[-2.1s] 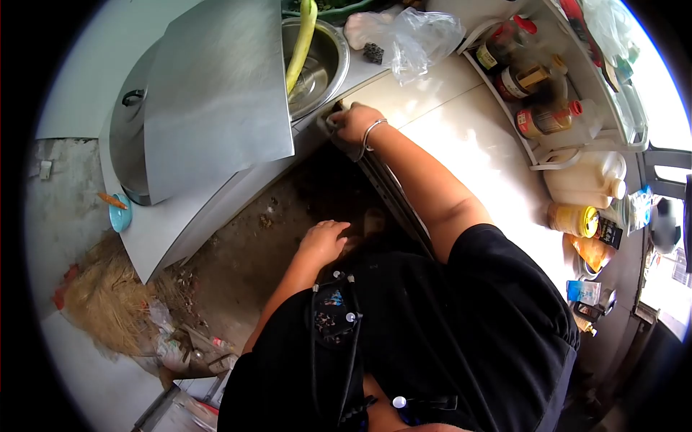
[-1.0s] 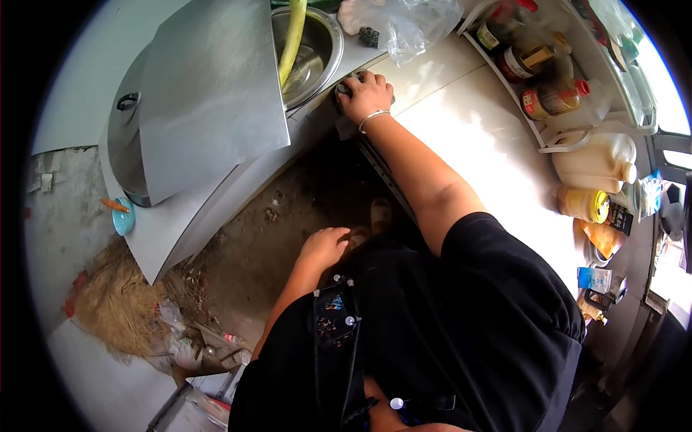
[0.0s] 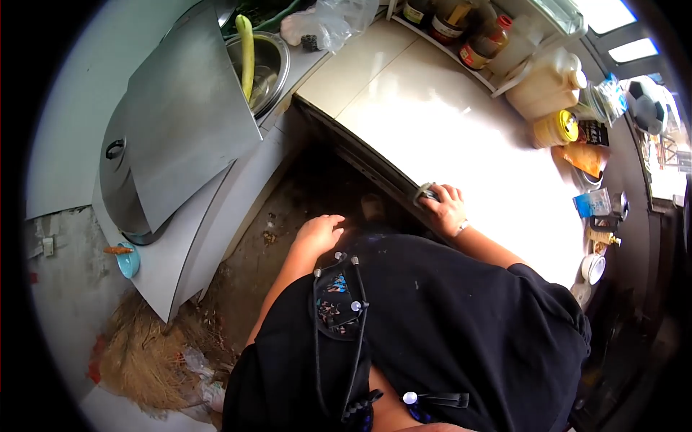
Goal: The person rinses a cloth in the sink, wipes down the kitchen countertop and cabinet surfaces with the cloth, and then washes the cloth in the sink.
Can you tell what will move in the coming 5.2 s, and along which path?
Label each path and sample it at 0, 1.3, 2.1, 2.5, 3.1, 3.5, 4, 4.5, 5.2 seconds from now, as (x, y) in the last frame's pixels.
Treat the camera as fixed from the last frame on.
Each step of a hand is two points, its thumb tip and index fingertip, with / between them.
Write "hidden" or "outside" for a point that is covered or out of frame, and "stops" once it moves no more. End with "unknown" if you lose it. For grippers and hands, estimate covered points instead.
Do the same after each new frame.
grey-blue cleaning cloth: (425, 195) hidden (402, 209) (294, 126) (272, 170) (300, 139) (309, 181) (337, 186) (325, 159)
left hand: (341, 231)/(341, 219) (319, 258)/(317, 247) (318, 263)/(316, 252) (317, 249)/(315, 238) (308, 224)/(305, 216) (300, 226)/(299, 217) (279, 245)/(282, 235) (328, 240)/(330, 232) (339, 213)/(341, 205)
right hand: (429, 209)/(422, 200) (371, 178)/(369, 168) (387, 202)/(382, 199) (300, 116)/(305, 109) (269, 149)/(268, 141) (295, 136)/(297, 128) (312, 173)/(316, 164) (338, 182)/(340, 173) (325, 157)/(328, 142)

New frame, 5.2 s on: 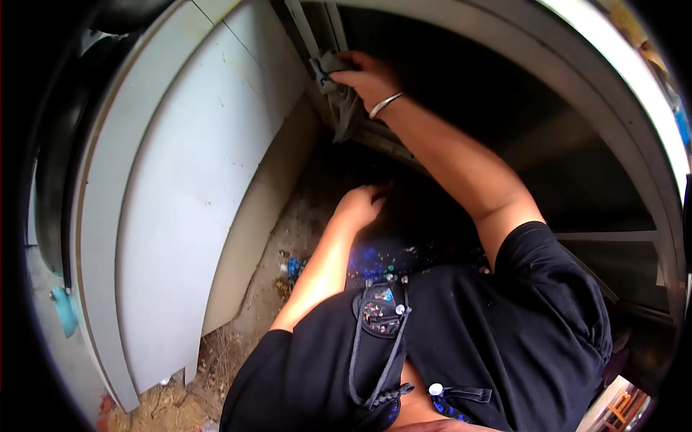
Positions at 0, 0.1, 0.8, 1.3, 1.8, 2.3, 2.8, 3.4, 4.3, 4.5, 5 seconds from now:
grey-blue cleaning cloth: (333, 84) (315, 62) (196, 30) (222, 22) (249, 17) (329, 2) (253, 25) (222, 44) (250, 108) (247, 49) (283, 111)
left hand: (383, 202)/(382, 189) (379, 195)/(379, 178) (292, 98)/(271, 73) (262, 70)/(232, 44) (281, 66)/(248, 37) (368, 71)/(336, 12) (297, 57)/(256, 35) (239, 71)/(228, 48) (266, 137)/(257, 115) (265, 79)/(255, 54) (286, 144)/(282, 122)
right hand: (331, 72)/(332, 55) (308, 51)/(311, 32) (195, 45)/(201, 23) outside outside (386, 18)/(399, 14) (289, 26)/(299, 16) (229, 85)/(240, 74) (246, 125)/(247, 112) (247, 59)/(252, 48) (287, 119)/(283, 133)

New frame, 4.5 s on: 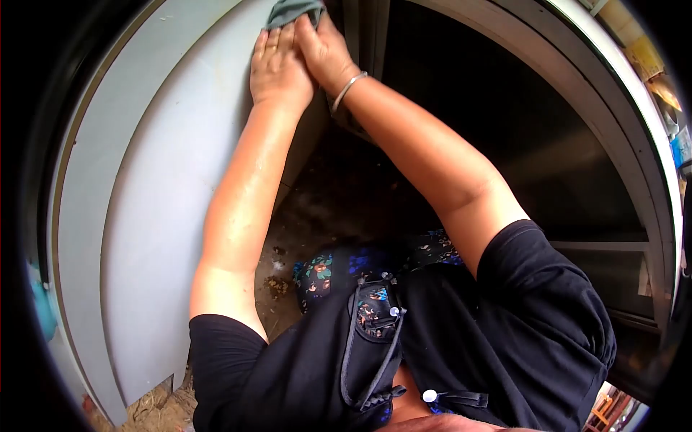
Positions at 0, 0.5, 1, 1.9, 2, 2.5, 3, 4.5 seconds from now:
grey-blue cleaning cloth: (294, 13) (303, 89) (247, 139) (250, 94) (264, 122) (254, 170) (365, 40) (337, 81)
left hand: (305, 48)/(299, 21) (306, 121)/(303, 100) (272, 169)/(256, 148) (270, 126)/(256, 106) (282, 147)/(267, 128) (289, 191)/(265, 173) (381, 146)/(375, 117) (357, 164)/(355, 155)
right hand: (299, 21)/(299, 14) (306, 97)/(297, 112) (240, 166)/(258, 130) (253, 116)/(261, 99) (266, 130)/(268, 135) (261, 175)/(265, 168) (388, 39)/(383, 19) (355, 87)/(349, 78)

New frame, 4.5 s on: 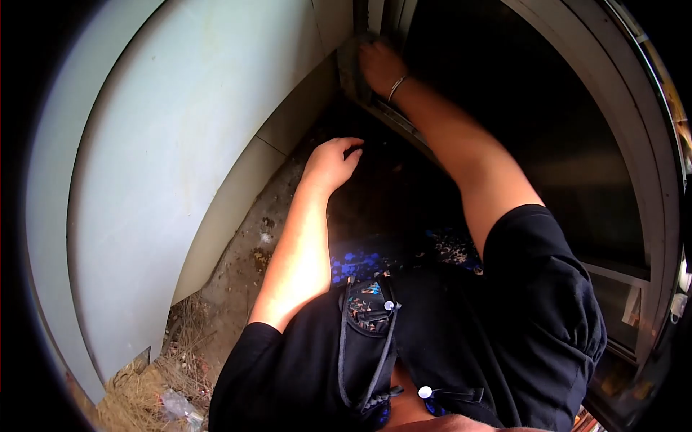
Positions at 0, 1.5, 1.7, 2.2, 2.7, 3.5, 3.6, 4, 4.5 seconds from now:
grey-blue cleaning cloth: (351, 59) (379, 111) (378, 109) (376, 104) (400, 124) (468, 173) (476, 179) (505, 205) (426, 140)
right hand: (370, 68)/(365, 58) (389, 121)/(389, 116) (386, 113)/(385, 106) (384, 113)/(387, 100) (413, 137)/(407, 130) (487, 191)/(488, 191) (494, 199)/(494, 199) (514, 211)/(514, 199) (432, 145)/(428, 140)

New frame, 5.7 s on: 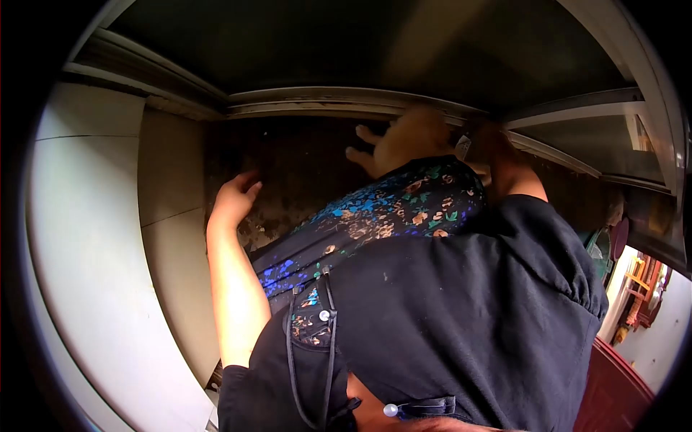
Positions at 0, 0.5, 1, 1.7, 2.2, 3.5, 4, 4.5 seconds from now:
grey-blue cleaning cloth: hidden (447, 113) (378, 114) (307, 97) (294, 118) (213, 176) (228, 171) (202, 176)
left hand: (258, 186)/(253, 174) (259, 184)/(252, 175) (252, 186)/(246, 173) (244, 187)/(238, 175) unknown
right hand: (468, 130)/(470, 123) (456, 105)/(459, 95) (376, 95)/(389, 91) (308, 96)/(312, 90) (299, 111)/(300, 97) (234, 203)/(226, 174) (279, 105)/(281, 98) (340, 171)/(338, 157)

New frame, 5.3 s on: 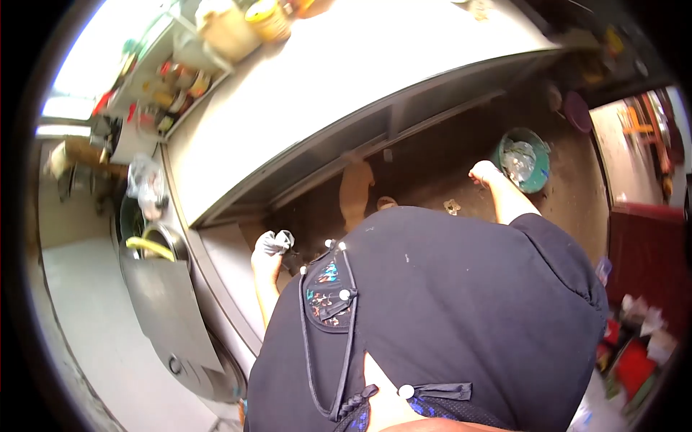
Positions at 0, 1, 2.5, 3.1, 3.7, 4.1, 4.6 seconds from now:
grey-blue cleaning cloth: (276, 243) (360, 200) (621, 142) (622, 111) (613, 79) (612, 55) (607, 31)
left hand: (284, 244)/(271, 234) (366, 206)/(364, 184) (623, 144)/(621, 130) (625, 115)/(620, 104) (617, 81)/(609, 72) (615, 57)/(607, 46) (611, 34)/(602, 23)
right hand: (469, 173)/(469, 177) (489, 297)/(486, 301) (585, 253)/(581, 256) (598, 250)/(594, 254) (616, 186)/(615, 187) (610, 156)/(610, 156) (602, 99)/(602, 100)

